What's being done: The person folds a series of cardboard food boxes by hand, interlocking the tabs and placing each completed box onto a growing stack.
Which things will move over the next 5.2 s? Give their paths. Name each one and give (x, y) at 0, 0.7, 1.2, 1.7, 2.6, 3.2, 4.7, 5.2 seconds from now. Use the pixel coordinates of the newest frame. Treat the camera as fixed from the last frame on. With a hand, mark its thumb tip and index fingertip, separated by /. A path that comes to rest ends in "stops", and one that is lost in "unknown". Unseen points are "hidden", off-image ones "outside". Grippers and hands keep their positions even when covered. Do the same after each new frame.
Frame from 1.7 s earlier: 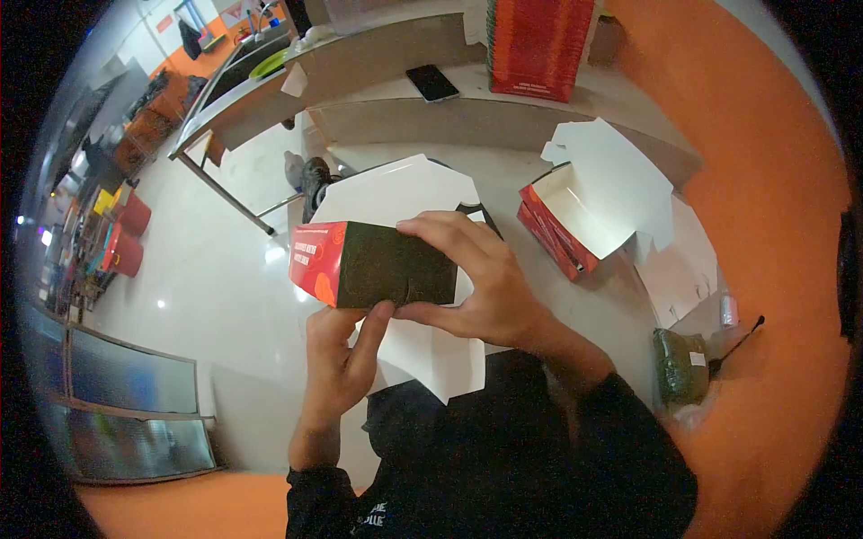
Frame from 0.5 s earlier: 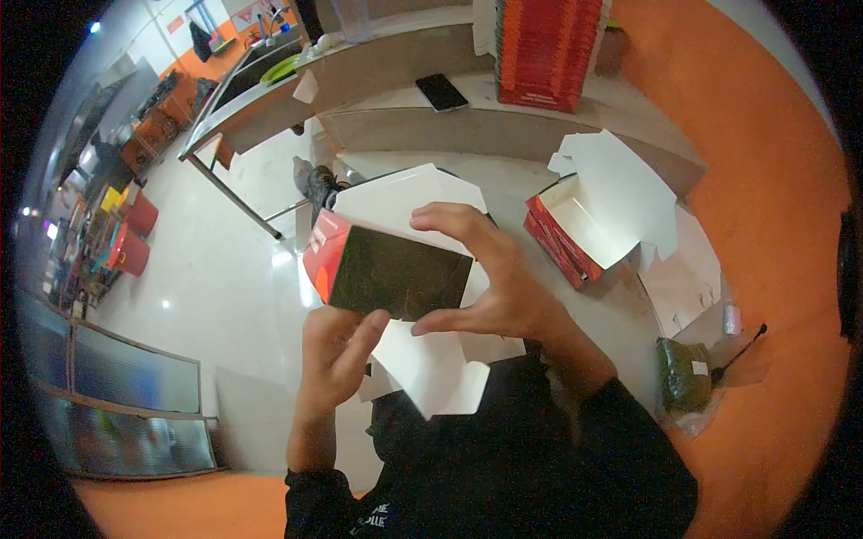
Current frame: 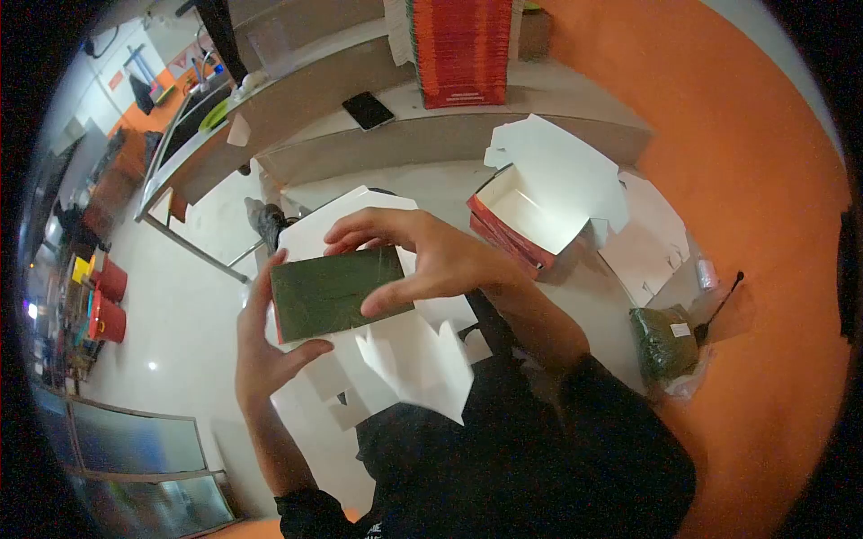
red and green cardboard food box: (364, 310) (391, 217) (548, 158) (537, 196) stops
red and green cardboard food box: (337, 357) (337, 357) (337, 357) (337, 357) (337, 357) (363, 302) (337, 300) (238, 298)
left hand: (332, 335)/(277, 253) (303, 270)/(314, 243) (289, 318)/(296, 301) (291, 330)/(297, 317) (267, 363)/(265, 352) (316, 384)/(301, 370) (395, 345)/(386, 332) (317, 288)/(308, 272)
right hand: (367, 311)/(331, 238) (434, 300)/(431, 283) (559, 212)/(563, 208) (536, 255)/(546, 233) (545, 258)/(550, 242) (454, 296)/(462, 283) (423, 342)/(419, 327) (402, 344)/(394, 314)

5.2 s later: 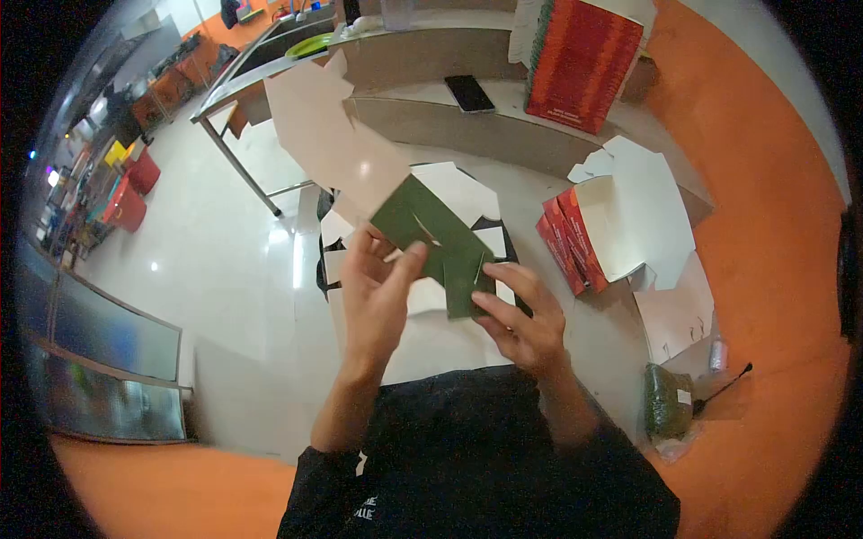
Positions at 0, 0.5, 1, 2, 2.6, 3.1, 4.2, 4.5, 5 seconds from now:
red and green cardboard food box: (391, 216) (386, 223) (445, 270) (416, 263) (426, 253) (393, 255) (425, 275) (393, 220) (385, 239)
left hand: (418, 241)/(411, 222) (461, 290)/(456, 263) (379, 309)/(409, 285) (406, 301)/(399, 298) (403, 334)/(378, 283) (441, 353)/(446, 292) (414, 302)/(423, 295) (355, 242)/(361, 219) (348, 247)/(340, 204)
right hand: (472, 325)/(481, 292) (474, 307)/(481, 284) (477, 271)/(483, 232) (449, 312)/(441, 266) (473, 313)/(455, 244) (438, 321)/(425, 276) (471, 295)/(452, 271) (430, 311)/(427, 285) (430, 296)/(421, 259)

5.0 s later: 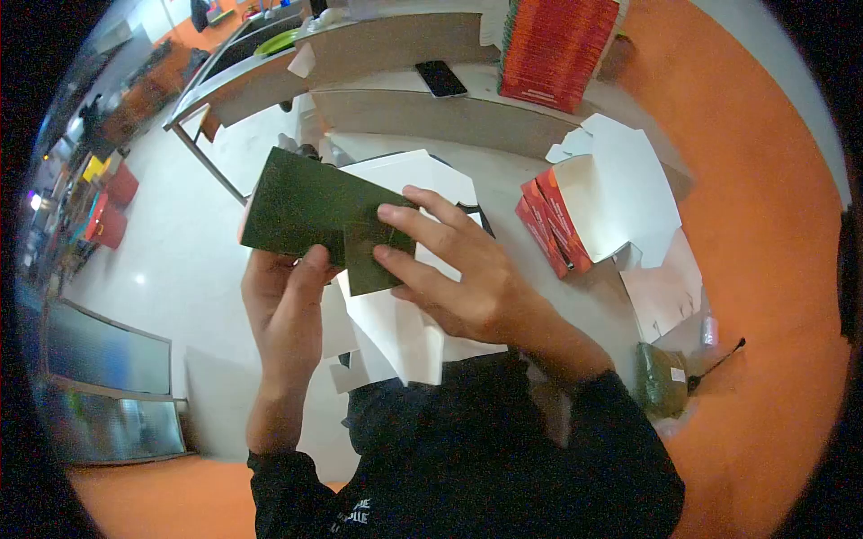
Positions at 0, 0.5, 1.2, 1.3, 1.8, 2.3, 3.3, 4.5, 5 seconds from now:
red and green cardboard food box: (351, 236) (337, 227) (354, 209) (358, 211) (369, 220) (441, 291) (426, 286) (635, 188) (603, 201)
left hand: (310, 248)/(301, 203) (338, 258)/(328, 215) (353, 240)/(342, 187) (361, 248)/(363, 204) (377, 257)/(387, 233) (402, 286)/(371, 201) (407, 303)/(401, 235) (318, 244)/(329, 233) (304, 280)/(310, 272)
right hand: (402, 292)/(387, 255) (415, 276)/(391, 252) (400, 274)/(395, 239) (398, 271)/(402, 231) (412, 272)/(427, 249) (473, 293)/(465, 256) (449, 300)/(448, 250) (627, 265)/(641, 255) (596, 267)/(605, 234)

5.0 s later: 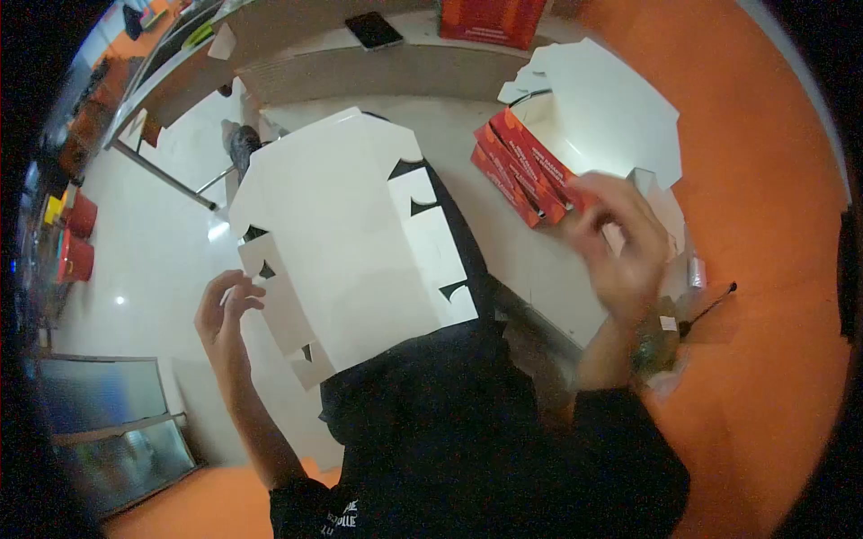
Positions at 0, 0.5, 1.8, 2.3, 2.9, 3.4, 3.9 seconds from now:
red and green cardboard food box: (344, 245) (344, 245) (332, 230) (295, 236) (283, 237) (231, 248) (256, 262)
left hand: (236, 284)/(243, 272) (224, 336)/(229, 329) (277, 319)/(254, 301) (245, 344)/(240, 345) (319, 290)/(318, 271) (214, 272)/(213, 242) (336, 271)/(319, 236)
right hand: (568, 225)/(577, 182) outside (437, 248)/(449, 243) (371, 312)/(364, 274) (338, 279)/(342, 255) (340, 347)/(320, 289) (351, 292)/(343, 258)

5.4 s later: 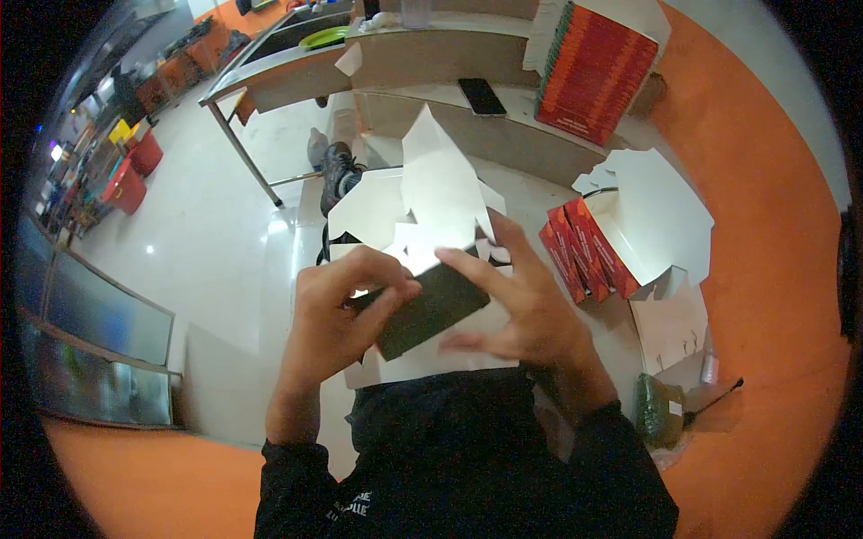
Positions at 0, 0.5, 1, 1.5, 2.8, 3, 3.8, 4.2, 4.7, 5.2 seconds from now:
red and green cardboard food box: (431, 263) (457, 231) (404, 315) (414, 288) (381, 251) (384, 242) (362, 234) (372, 239) (468, 268) (455, 293)
left hand: (407, 287)/(398, 276) (366, 346)/(384, 318) (439, 343)/(441, 315) (417, 307)/(423, 304) (359, 240)/(376, 200) (359, 214)/(380, 180) (384, 258)/(379, 223) (385, 261)/(378, 225) (360, 256)/(338, 193) (390, 289)/(397, 277)
right hand: (445, 328)/(443, 259) (529, 246)/(536, 153) (450, 304)/(441, 274) (469, 295)/(466, 266) (404, 334)/(413, 300) (399, 322)/(430, 281) (409, 292)/(424, 249) (409, 294)/(422, 264) (476, 250)/(487, 207) (602, 283)/(604, 256)

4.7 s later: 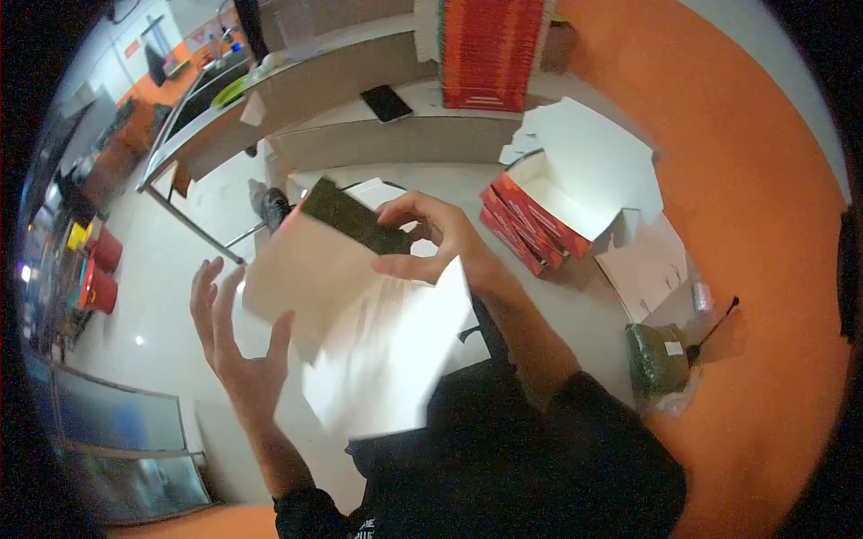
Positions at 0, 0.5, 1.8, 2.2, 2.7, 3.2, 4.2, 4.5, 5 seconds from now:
red and green cardboard food box: (564, 193) (564, 193) (564, 193) (564, 193) (524, 215) (533, 206) stops
red and green cardboard food box: (364, 296) (387, 313) (567, 176) (565, 179) (562, 176) (569, 170) stops
red and green cardboard food box: (384, 199) (384, 199) (384, 199) (384, 199) (384, 199) (384, 199) (336, 266) (346, 285) (341, 288)
left hand: (278, 310)/(234, 265) (330, 326)/(339, 310) (274, 342)/(276, 326) (311, 306)/(305, 295) (484, 206)/(489, 175) (471, 194)/(474, 162) (291, 380)/(274, 370) (325, 381)/(309, 370) (368, 336)/(358, 321)
right hand: (378, 271)/(382, 223) (504, 271)/(505, 238) (540, 232)/(566, 230) (550, 231)/(567, 214) (585, 249)/(573, 226) (596, 254)/(603, 220) (442, 305)/(440, 289) (394, 344)/(396, 319) (384, 332)/(388, 313)

